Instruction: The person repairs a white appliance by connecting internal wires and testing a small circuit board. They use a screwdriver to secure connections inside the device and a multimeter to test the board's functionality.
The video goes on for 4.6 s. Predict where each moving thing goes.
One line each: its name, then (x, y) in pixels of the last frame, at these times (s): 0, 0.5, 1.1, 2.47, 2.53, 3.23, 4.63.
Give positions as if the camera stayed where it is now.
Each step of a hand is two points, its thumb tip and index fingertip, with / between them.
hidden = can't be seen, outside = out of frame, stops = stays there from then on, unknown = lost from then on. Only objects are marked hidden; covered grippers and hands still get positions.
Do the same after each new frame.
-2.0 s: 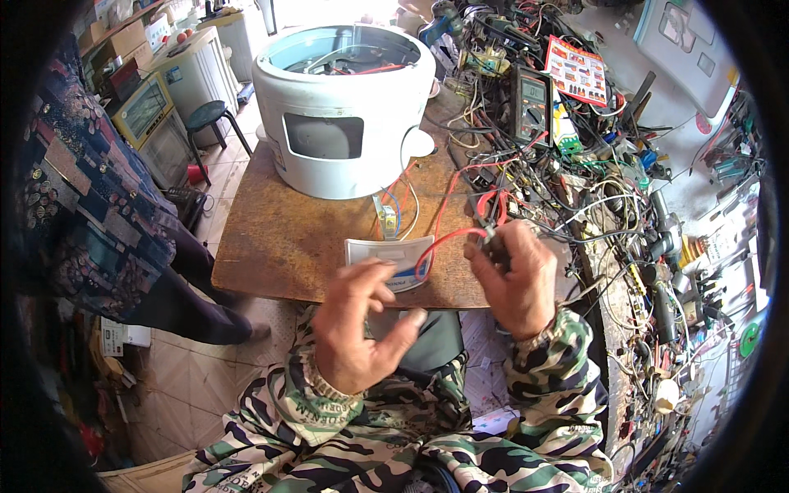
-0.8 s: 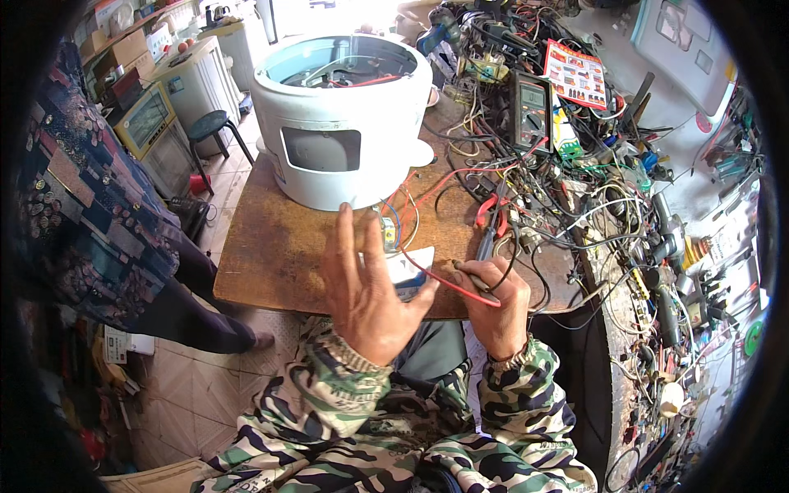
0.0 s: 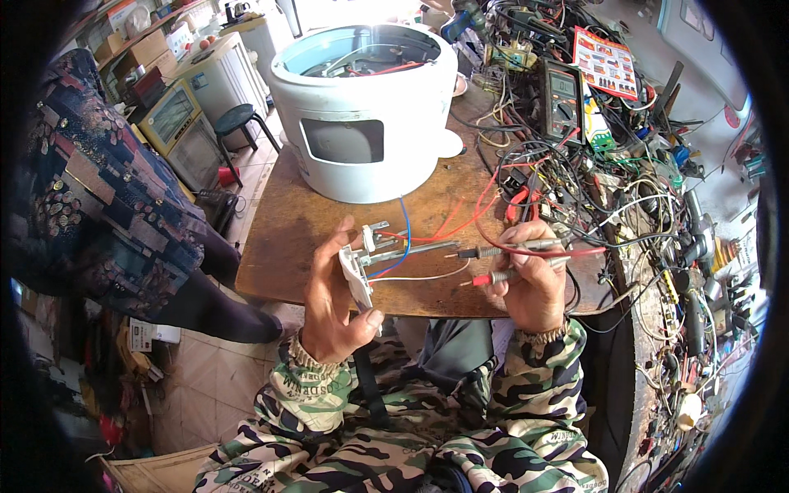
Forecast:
red multimeter probe: (512, 274) (451, 323) (415, 298) (410, 307) (411, 307) (409, 306) (419, 306)
black multimeter probe: (503, 250) (451, 296) (440, 279) (429, 294) (430, 294) (430, 296) (443, 289)
left hand: (377, 313)/(344, 225) (368, 318)/(344, 227) (375, 322)/(349, 225) (369, 329)/(346, 226) (369, 329)/(344, 227) (372, 331)/(346, 225) (384, 329)/(356, 230)
right hand: (520, 251)/(516, 237) (464, 294)/(458, 290) (426, 288)/(425, 259) (411, 286)/(402, 267) (411, 287)/(402, 267) (411, 289)/(404, 268) (427, 291)/(419, 269)

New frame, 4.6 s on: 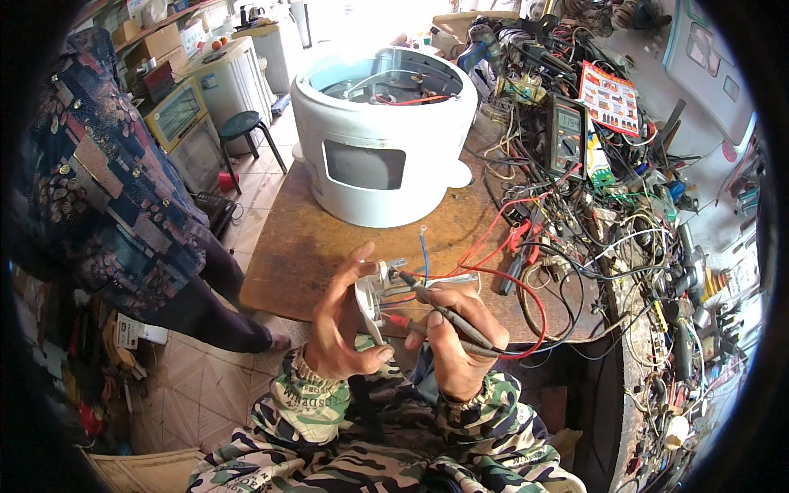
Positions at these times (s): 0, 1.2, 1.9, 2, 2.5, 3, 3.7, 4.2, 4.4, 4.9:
white control panel with switch lever and wires: (371, 303) (364, 297) (422, 277) (421, 279) (429, 284) (432, 287) (433, 292) (431, 295) (431, 296) (423, 287)
red multimeter probe: (425, 330) (592, 218) (524, 280) stops
left hand: (389, 351)/(365, 254) (376, 334)/(355, 252) (405, 304)/(395, 246) (401, 290)/(384, 234) (388, 245)/(390, 237) (393, 251)/(396, 243) (391, 248)/(397, 247) (384, 246)/(395, 250) (379, 246)/(397, 248) (382, 270)/(383, 251)
right hand: (434, 316)/(427, 296) (557, 243)/(557, 236) (443, 254)/(431, 247) (441, 255)/(428, 247) (434, 237)/(425, 250) (433, 237)/(424, 251) (438, 243)/(429, 259) (438, 255)/(429, 263) (438, 254)/(428, 262) (429, 252)/(424, 235)

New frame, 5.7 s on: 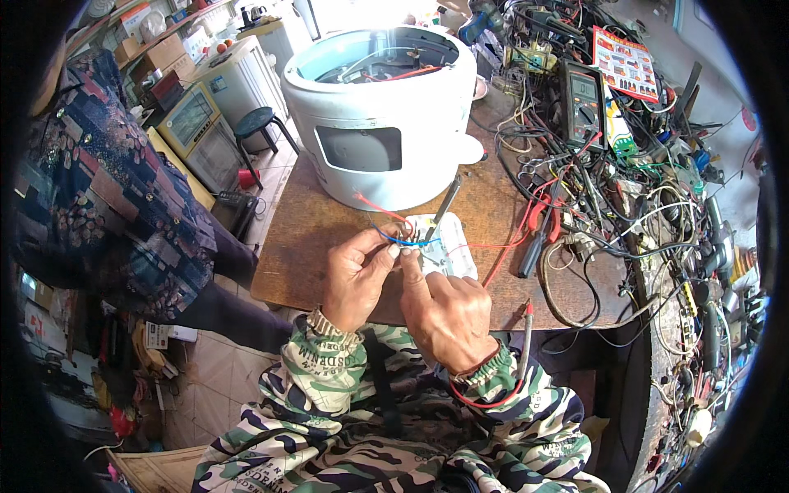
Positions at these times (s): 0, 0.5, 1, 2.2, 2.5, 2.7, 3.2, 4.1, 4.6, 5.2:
red multimeter probe: (526, 336) (526, 336) (526, 336) (526, 336) (526, 336) (526, 336) (526, 336) (500, 349) (488, 354) (604, 328)
left hand: (396, 244)/(404, 233) (394, 244)/(401, 232) (394, 244)/(402, 232) (394, 243)/(401, 231) (394, 245)/(399, 230) (393, 245)/(399, 230) (390, 240)/(395, 227) (418, 240)/(420, 224) (404, 243)/(410, 231) (395, 247)/(396, 241)
right hand: (414, 288)/(410, 247) (415, 288)/(409, 249) (416, 288)/(410, 251) (410, 288)/(412, 250) (411, 288)/(412, 250) (409, 288)/(409, 251) (427, 344)/(413, 320) (497, 375)/(498, 369) (482, 390)/(485, 379) (595, 337)/(599, 324)

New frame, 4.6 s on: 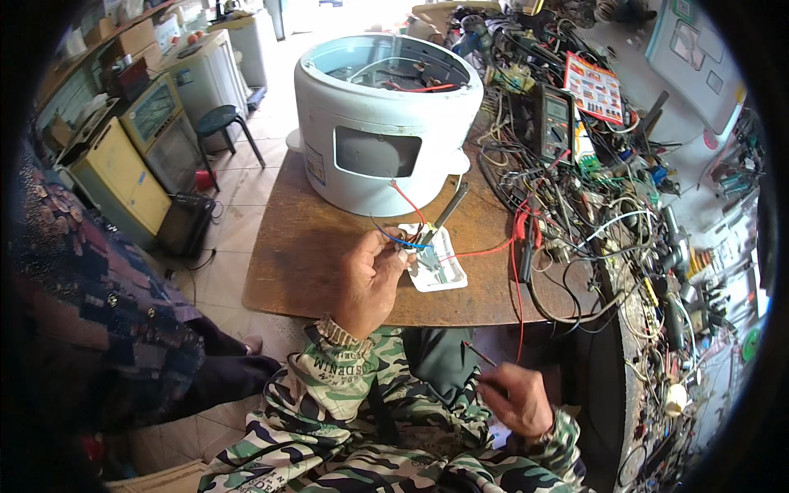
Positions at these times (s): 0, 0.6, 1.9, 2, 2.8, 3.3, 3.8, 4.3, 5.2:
red multimeter probe: (482, 356) (577, 321) hidden hidden (462, 343) stops
black-handled screwdriver: hidden hidden hidden hidden (446, 265) (486, 246) (497, 209) (488, 245) (517, 207)
left hand: (404, 249)/(407, 238) (387, 254)/(387, 247) (399, 270)/(395, 256) (401, 269)/(398, 256) (414, 262)/(413, 242) (415, 265)/(416, 248) (406, 252)/(406, 242) (392, 250)/(391, 232) (396, 251)/(395, 239)
right hand: (481, 391)/(482, 380) (585, 331)/(585, 320) (704, 168)/(703, 166) (711, 170)/(709, 167) (436, 263)/(440, 252) (466, 230)/(472, 228) (473, 208)/(477, 218) (462, 209)/(463, 219) (626, 117)/(583, 134)

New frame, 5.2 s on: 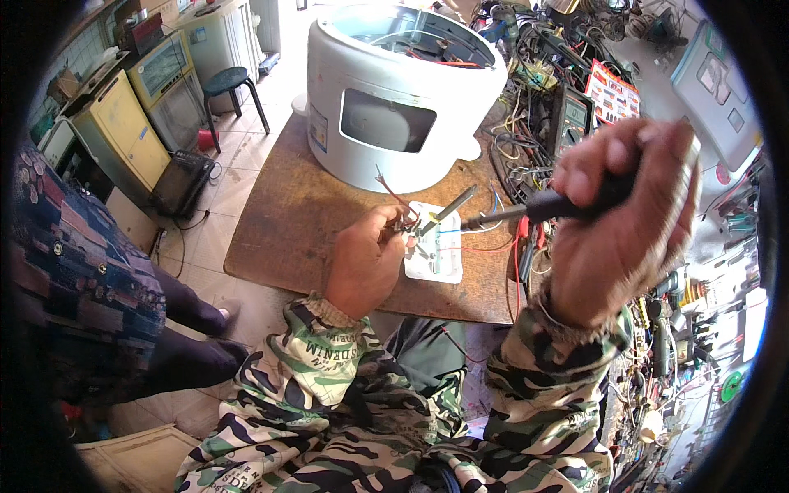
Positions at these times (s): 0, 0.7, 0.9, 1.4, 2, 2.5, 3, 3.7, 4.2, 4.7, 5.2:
white control panel with switch lever and wires: (432, 242) (437, 247) (435, 248) (435, 247) (436, 243) (449, 244) stops
black-handled screwdriver: (555, 203) (435, 172) (432, 174) (433, 175) (511, 172) (582, 358) (576, 376) hidden (657, 455) (652, 455) (650, 452)
small metal magnetizer ring: (471, 223) (411, 210) (409, 210) (407, 213) (453, 195) hidden hidden hidden hidden hidden hidden
left hand: (399, 234)/(399, 221) (409, 235)/(410, 219) (408, 235)/(409, 218) (410, 235)/(410, 217) (415, 240)/(412, 219) (425, 326)/(429, 298) (475, 377)/(479, 379) (503, 396)/(491, 403) (489, 390)/(475, 399) (487, 394)/(471, 401) (485, 393)/(468, 401)
right hand: (687, 128)/(637, 137) (430, 77)/(437, 101) (428, 82)/(435, 106) (434, 80)/(439, 106) (594, 89)/(568, 115) (576, 346)/(564, 344) (582, 365)/(572, 355) unknown

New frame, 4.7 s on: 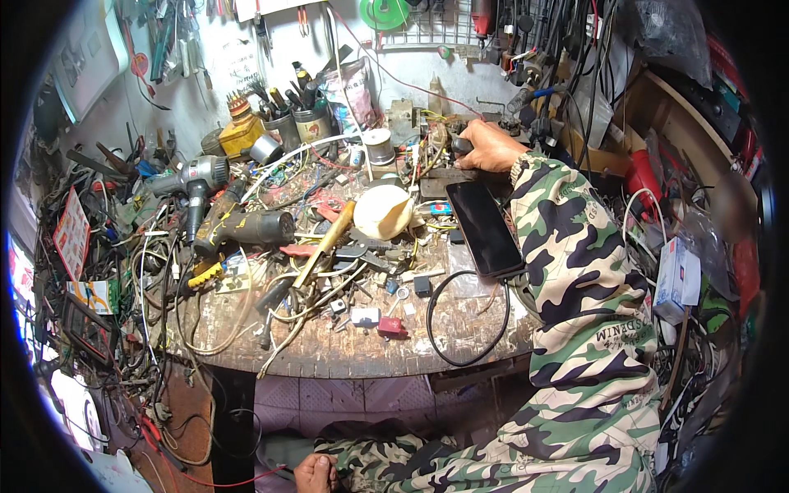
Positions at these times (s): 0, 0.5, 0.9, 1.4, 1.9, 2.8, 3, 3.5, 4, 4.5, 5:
black-handled screwdriver: (462, 145) (456, 151) (446, 116) (365, 323) (456, 143) (447, 155) (323, 231) outside outside outside outside
small metal magnetizer ring: hidden hidden hidden (333, 367) hidden hidden hidden hidden outside outside outside
left hand: (321, 456)/(330, 470) (319, 460)/(331, 471) (302, 447)/(316, 436) (324, 377)/(333, 368) (313, 406)/(321, 398) (313, 475)/(315, 465) outside outside outside outside outside
right hand: (460, 164)/(464, 152) (461, 157)/(460, 144) (448, 129)/(451, 120) (372, 337)/(339, 322) (470, 148)/(456, 136) (463, 161)/(443, 149) (336, 251)/(314, 241) outside (174, 486)/outside outside outside

